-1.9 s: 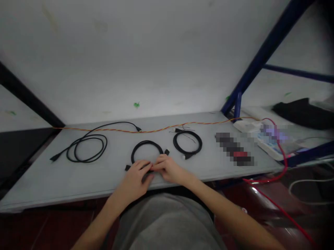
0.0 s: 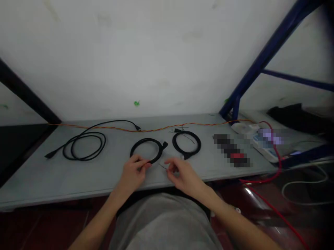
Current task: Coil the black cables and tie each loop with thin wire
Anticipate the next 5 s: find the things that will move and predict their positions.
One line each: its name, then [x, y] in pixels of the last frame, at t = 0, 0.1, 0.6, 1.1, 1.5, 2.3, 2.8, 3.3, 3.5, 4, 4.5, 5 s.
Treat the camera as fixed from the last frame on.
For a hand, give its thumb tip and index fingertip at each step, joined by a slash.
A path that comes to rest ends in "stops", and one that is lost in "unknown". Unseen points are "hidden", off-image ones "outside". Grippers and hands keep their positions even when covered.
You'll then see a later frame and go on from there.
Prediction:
thin black wire tie: [163, 166] [162, 166] [159, 163] [156, 160] [153, 159] [155, 159] [154, 161] [155, 157] [155, 156] [156, 158] stops
left hand: [147, 163]/[151, 163] [147, 164]/[151, 163] [145, 169]/[149, 167] [144, 171]/[148, 169] [144, 171]/[148, 171] [142, 171]/[148, 171] [143, 171]/[148, 170] [151, 159]/[153, 162] [148, 159]/[152, 160] [152, 159]/[151, 157] [155, 164]/[158, 162] [155, 163]/[160, 162]
right hand: [169, 171]/[165, 166] [166, 169]/[162, 165] [163, 167]/[158, 163] [161, 166]/[156, 162] [156, 162]/[151, 158] [157, 151]/[157, 150] [160, 165]/[155, 164] [159, 163]/[154, 163] [159, 163]/[154, 163] [158, 163]/[154, 162] [159, 161]/[157, 158] [159, 161]/[157, 158]

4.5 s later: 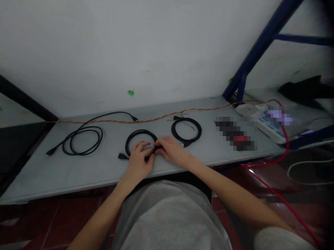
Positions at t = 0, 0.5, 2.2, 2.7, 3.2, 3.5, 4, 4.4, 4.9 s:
thin black wire tie: hidden hidden [185, 114] [185, 109] [149, 140] [147, 145] [146, 142] [146, 144] [146, 145]
left hand: [152, 153]/[155, 151] [153, 153]/[157, 151] [129, 158]/[128, 145] [131, 160]/[134, 156] [157, 156]/[153, 155] [151, 162]/[150, 154] [146, 162]/[153, 161] [140, 163]/[143, 160] [156, 168]/[152, 160]
right hand: [156, 151]/[155, 148] [157, 151]/[155, 148] [191, 116]/[190, 115] [188, 111]/[188, 112] [156, 140]/[154, 141] [155, 145]/[153, 147] [156, 145]/[151, 146] [158, 147]/[152, 147] [156, 149]/[151, 147]

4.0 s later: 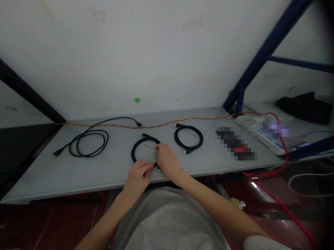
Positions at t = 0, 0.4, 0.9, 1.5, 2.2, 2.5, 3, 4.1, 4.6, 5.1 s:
thin black wire tie: [150, 147] [151, 149] [150, 150] [150, 150] [166, 149] [167, 159] [168, 160] [157, 160] [155, 159] [156, 156]
left hand: [151, 166]/[157, 165] [144, 167]/[147, 164] [160, 173]/[155, 165] [160, 172]/[157, 164] [154, 170]/[155, 165] [152, 169]/[153, 165] [153, 168]/[153, 165] [154, 171]/[158, 161] stops
right hand: [160, 151]/[155, 151] [162, 152]/[156, 152] [160, 154]/[155, 153] [158, 152]/[155, 152] [170, 151]/[169, 153] [175, 161]/[175, 163] [175, 161]/[176, 163] [164, 163]/[164, 164] [160, 159]/[159, 160] [152, 154]/[151, 148]

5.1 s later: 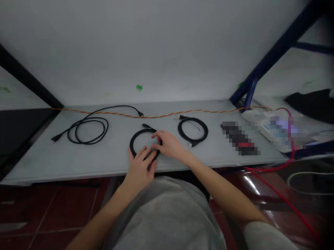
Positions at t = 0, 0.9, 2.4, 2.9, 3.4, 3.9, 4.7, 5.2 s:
coiled black cable: [146, 144] [147, 144] [147, 142] [146, 142] [146, 142] [146, 146] [147, 152] [170, 141]
thin black wire tie: [156, 147] [156, 149] [159, 147] [159, 147] [160, 148] [158, 155] hidden hidden
left hand: [154, 161]/[158, 153] [153, 160]/[157, 152] [158, 153]/[160, 149] [158, 158]/[162, 152] [159, 164]/[163, 158] [155, 163]/[155, 156] [151, 171]/[154, 168] [139, 117]/[140, 115]
right hand: [153, 144]/[152, 138] [164, 152]/[157, 150] [161, 149]/[157, 148] [162, 148]/[156, 149] [161, 153]/[155, 149] [161, 156]/[158, 157] [156, 170]/[156, 168] [191, 147]/[184, 145]

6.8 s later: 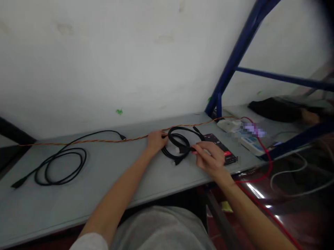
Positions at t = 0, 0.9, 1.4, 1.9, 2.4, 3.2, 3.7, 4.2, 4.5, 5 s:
coiled black cable: [186, 139] [182, 126] [184, 131] [176, 147] [179, 147] [178, 140] [173, 126] stops
smaller coiled black cable: [175, 147] [175, 147] [175, 147] [175, 147] [175, 147] [176, 143] [172, 129] stops
thin black wire tie: [173, 139] [144, 125] [145, 127] [145, 128] [146, 128] [147, 128] [147, 129] [150, 134] [150, 137] [151, 140]
thin black wire tie: hidden [142, 129] [143, 130] [143, 132] [144, 132] [145, 133] [144, 133] [150, 131] [153, 134] [158, 134]
left hand: [168, 136]/[170, 136] [138, 129]/[139, 129] [139, 132]/[140, 132] [139, 132]/[140, 132] [140, 132]/[141, 132] [140, 133]/[141, 133] [140, 133]/[141, 133] [147, 134]/[148, 133] [147, 136]/[149, 135] [148, 139]/[150, 139]
right hand: [196, 151]/[190, 149] [200, 123]/[197, 127] [178, 115]/[180, 122] [162, 142]/[163, 142] [166, 141]/[167, 144] [166, 145]/[168, 146] [168, 136]/[168, 135] [155, 130]/[154, 127] [159, 134]/[157, 134] [166, 132]/[163, 130]

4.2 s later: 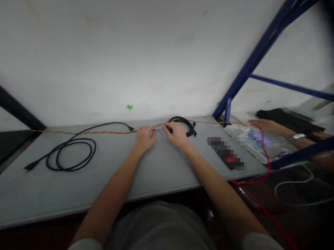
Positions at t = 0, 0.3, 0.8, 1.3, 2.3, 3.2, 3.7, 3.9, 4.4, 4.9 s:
loosely looped black cable: [72, 153] [72, 153] [72, 153] [72, 153] [73, 153] [108, 163] [123, 160] [123, 161] [123, 159] [121, 164]
thin black wire tie: [158, 131] [158, 134] [158, 137] [160, 136] hidden hidden hidden [166, 136] stops
thin black wire tie: [159, 128] [161, 131] [166, 132] [169, 138] [162, 135] [165, 135] [174, 138] stops
left hand: [155, 131]/[156, 131] [156, 133]/[157, 133] [156, 136]/[157, 136] [159, 133]/[159, 134] [96, 165]/[87, 160] [127, 182]/[131, 176] [138, 186]/[142, 177] [115, 172]/[116, 162] [101, 158]/[102, 153] [99, 154]/[100, 150]
right hand: [164, 128]/[163, 125] [167, 132]/[165, 132] [174, 130]/[171, 129] [171, 130]/[170, 130] [164, 140]/[165, 142] [165, 138]/[164, 138] [146, 128]/[147, 124] [142, 126]/[144, 125] [147, 137]/[145, 133] [148, 146]/[146, 139]

